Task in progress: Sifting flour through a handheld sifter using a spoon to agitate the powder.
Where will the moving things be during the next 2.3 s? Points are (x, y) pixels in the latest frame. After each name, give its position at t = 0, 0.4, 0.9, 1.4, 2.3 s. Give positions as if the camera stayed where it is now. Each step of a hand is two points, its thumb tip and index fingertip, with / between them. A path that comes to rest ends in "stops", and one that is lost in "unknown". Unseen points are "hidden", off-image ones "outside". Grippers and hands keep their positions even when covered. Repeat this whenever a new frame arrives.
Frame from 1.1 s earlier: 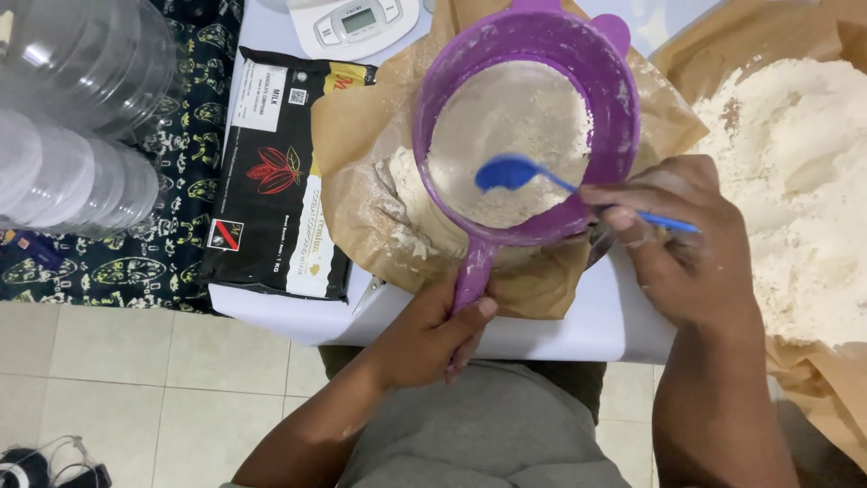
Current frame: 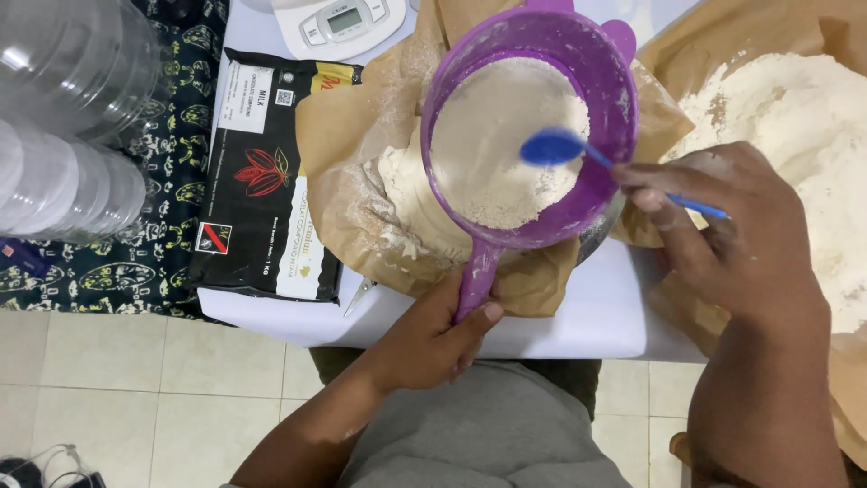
purple handheld sifter: (526, 136) (524, 137) (521, 136) (541, 149) (532, 155)
blue plastic spoon: (618, 169) (616, 165) (556, 204) (605, 155) (617, 159)
left hand: (498, 308)/(494, 302) (500, 314)/(483, 319) (516, 315)/(508, 311) (517, 327)/(516, 318) (510, 326)/(511, 321)
right hand: (650, 190)/(630, 174) (642, 200)/(614, 176) (592, 179)/(553, 203) (688, 110)/(624, 143) (700, 134)/(667, 149)

